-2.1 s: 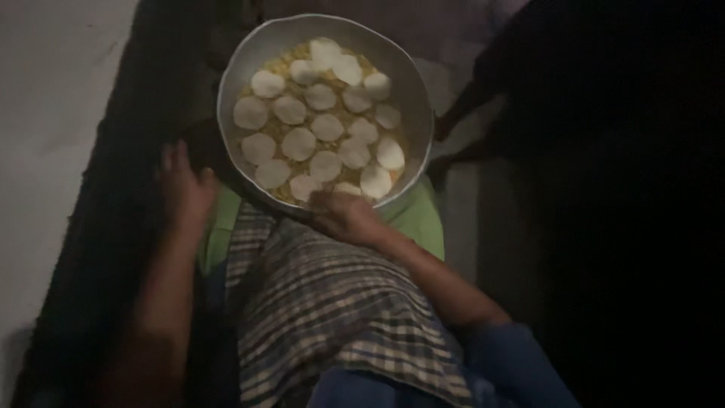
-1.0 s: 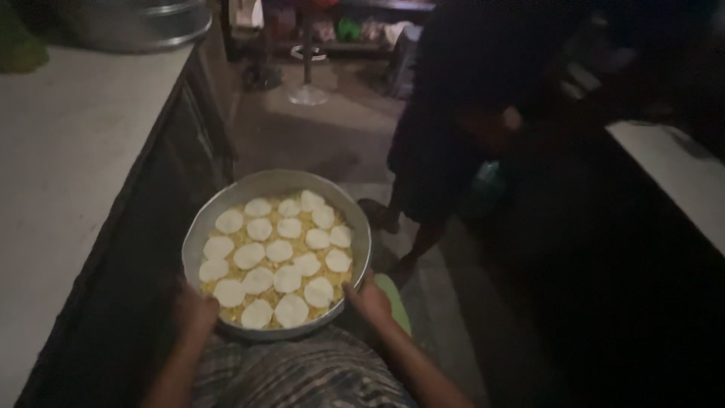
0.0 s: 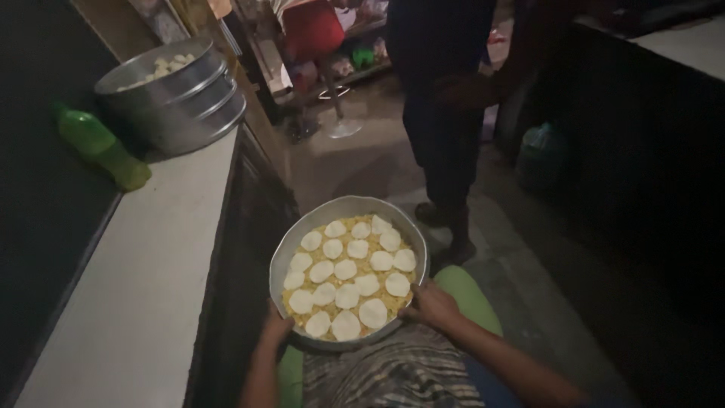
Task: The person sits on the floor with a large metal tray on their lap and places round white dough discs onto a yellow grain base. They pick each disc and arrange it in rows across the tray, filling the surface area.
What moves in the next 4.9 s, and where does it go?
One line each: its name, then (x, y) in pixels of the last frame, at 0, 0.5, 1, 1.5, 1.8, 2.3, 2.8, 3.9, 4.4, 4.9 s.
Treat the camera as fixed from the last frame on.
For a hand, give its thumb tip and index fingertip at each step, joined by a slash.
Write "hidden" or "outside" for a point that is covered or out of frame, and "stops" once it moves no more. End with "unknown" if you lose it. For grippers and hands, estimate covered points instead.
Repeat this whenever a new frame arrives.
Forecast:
large round metal tray: (349, 273) (351, 268) (343, 266) (334, 268) (337, 270) (336, 276) (337, 275) (339, 274) (336, 274) (334, 270)
left hand: (294, 313)/(280, 287) (294, 301)/(273, 278) (298, 311)/(272, 295) (286, 325)/(258, 308) (292, 325)/(264, 307) (288, 328)/(260, 312) (290, 329)/(266, 316) (285, 329)/(262, 316) stops
right hand: (400, 314)/(412, 289) (406, 316)/(414, 303) (408, 309)/(409, 294) (399, 315)/(401, 300) (402, 318)/(404, 303) (397, 322)/(401, 305) (395, 322)/(398, 306) (410, 328)/(411, 315) (387, 317)/(389, 314) (396, 318)/(398, 308)

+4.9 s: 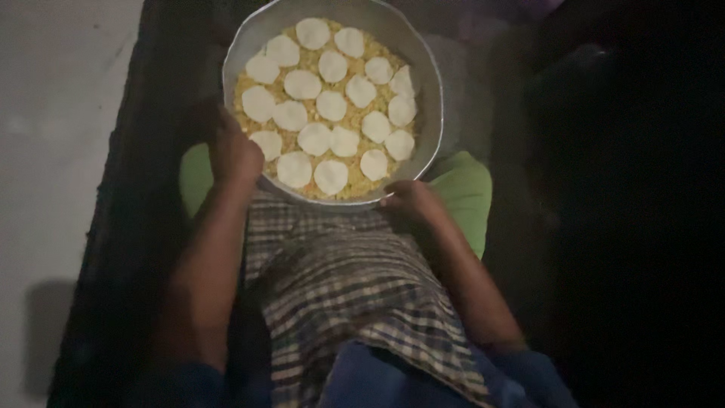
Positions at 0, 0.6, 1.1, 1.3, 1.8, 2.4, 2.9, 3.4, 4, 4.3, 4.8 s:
round white dough wrapper: (331, 177) (331, 177) (331, 177) (331, 177) (317, 183) (321, 181) (307, 170) (315, 176) (293, 155) (293, 152) (290, 159)
left hand: (247, 141)/(217, 104) (245, 142)/(215, 104) (260, 135)/(216, 97) (267, 144)/(246, 110) (272, 148)/(272, 132) (305, 157)/(329, 164) (302, 170)/(306, 155) (310, 169)/(312, 161) (286, 153)/(292, 138) stops
right hand: (381, 203)/(384, 191) (381, 212)/(385, 198) (386, 209)/(392, 187) (393, 205)/(397, 185) (340, 177)/(336, 166) (326, 197)/(327, 187) (343, 175)/(339, 165) (347, 181)/(342, 173) (332, 203)/(327, 198) (324, 199)/(332, 195) (330, 213)/(328, 206)

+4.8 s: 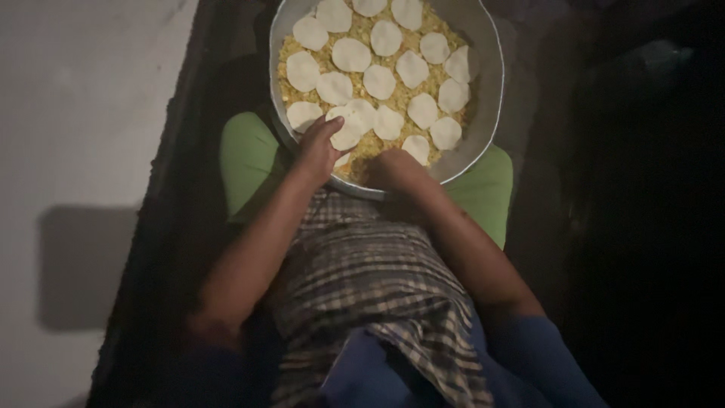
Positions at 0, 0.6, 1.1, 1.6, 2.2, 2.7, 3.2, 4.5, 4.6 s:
round white dough wrapper: (343, 127) (365, 160) (367, 163) (364, 164) (368, 162) (372, 156) (372, 158) (386, 156) (384, 155)
left hand: (339, 122)/(346, 110) (360, 129)/(382, 133) (367, 138)/(379, 145) (360, 139)/(376, 138) (365, 143)/(378, 141) (368, 147)/(370, 141) (374, 150)/(381, 141) (384, 150)/(395, 148) (385, 148)/(395, 147)
right hand: (375, 188)/(374, 180) (373, 157)/(370, 151) (380, 157)/(377, 151) (378, 165)/(373, 154) (382, 157)/(382, 143) (400, 158)/(396, 149) (392, 169)/(394, 151) (402, 164)/(402, 160) (400, 164)/(400, 161)

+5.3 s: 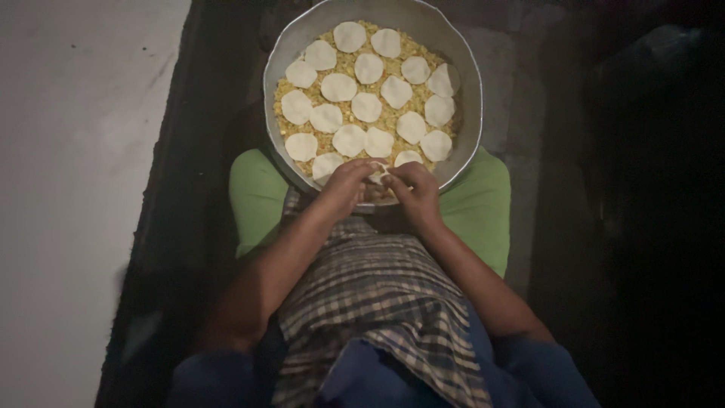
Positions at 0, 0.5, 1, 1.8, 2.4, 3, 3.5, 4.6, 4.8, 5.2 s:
left hand: (372, 166)/(383, 163) (378, 173)/(387, 168) (374, 174)/(386, 167) (376, 175)/(384, 174) (375, 162)/(393, 168) (375, 167)/(391, 170) (379, 168)/(390, 174) (368, 150)/(389, 181) (361, 146)/(389, 174) (366, 141)/(380, 154)
right hand: (386, 179)/(391, 174) (384, 182)/(390, 177) (381, 183)/(388, 172) (382, 182)/(390, 172) (384, 185)/(385, 179) (387, 184)/(390, 176) (386, 180)/(390, 179) (392, 175)/(391, 172) (398, 172)/(399, 166) (374, 184)/(378, 166)

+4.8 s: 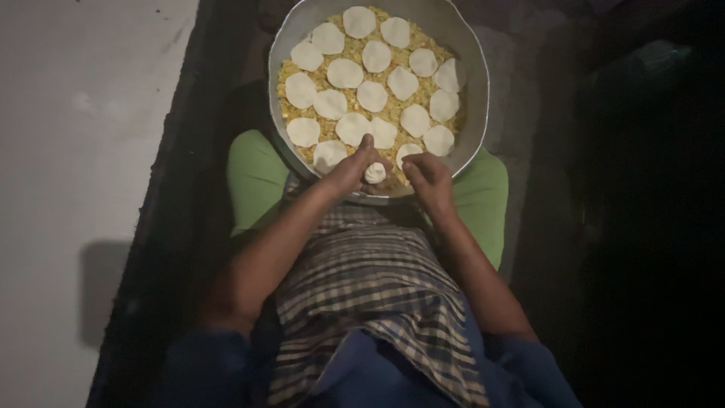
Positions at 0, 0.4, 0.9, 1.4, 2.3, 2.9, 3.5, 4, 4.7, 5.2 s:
round white dough wrapper: (353, 128) (353, 128) (353, 128) (353, 128) (353, 128) (370, 120) (357, 111) (374, 137) (392, 145) (401, 158)
left hand: (368, 137)/(393, 167) (372, 132)/(384, 147) (371, 145)/(371, 138) (361, 125)/(360, 121) (357, 140)/(359, 131) (350, 135)/(351, 126) (349, 136)/(349, 126) (377, 158)/(376, 145) (375, 143)/(379, 140) (381, 155)/(387, 150)
right hand: (404, 165)/(405, 160) (378, 176)/(383, 158) outside outside (402, 118)/(406, 114) (379, 122)/(386, 119) (376, 114)/(379, 102) (396, 169)/(396, 161) (401, 162)/(395, 149) (391, 145)/(391, 136)

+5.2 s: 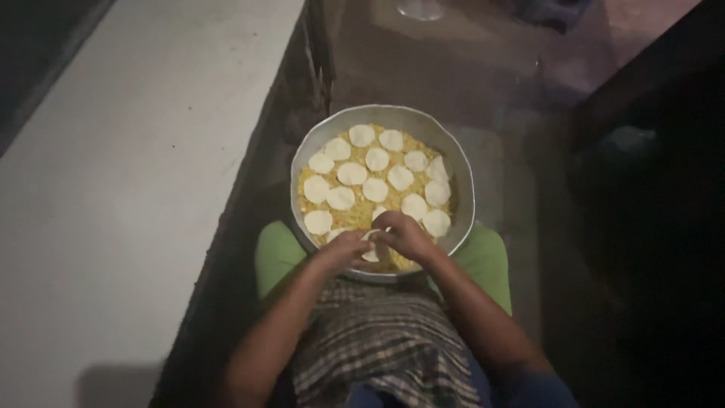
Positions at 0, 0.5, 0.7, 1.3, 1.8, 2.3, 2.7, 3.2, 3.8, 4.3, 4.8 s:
round white dough wrapper: (373, 245) (363, 226) (353, 224) (348, 219) (352, 218) (351, 219) (348, 220) (365, 239) (368, 247) (369, 233) (372, 234)
left hand: (370, 243)/(376, 238) (362, 227)/(355, 225) (351, 226)/(353, 214) (346, 219)/(348, 210) (352, 218)/(354, 209) (350, 219)/(349, 209) (345, 218)/(345, 206) (361, 220)/(374, 221) (365, 225)/(378, 228) (368, 225)/(369, 221) (370, 230)/(373, 222)
right hand: (376, 234)/(376, 226) (389, 263)/(381, 253) (393, 250)/(385, 241) (382, 258)/(385, 257) (372, 262)/(385, 257) (389, 275)/(382, 270) (387, 268)/(389, 263) (371, 241)/(372, 235) (373, 240)/(373, 234) (385, 232)/(384, 225) (386, 246)/(386, 229)

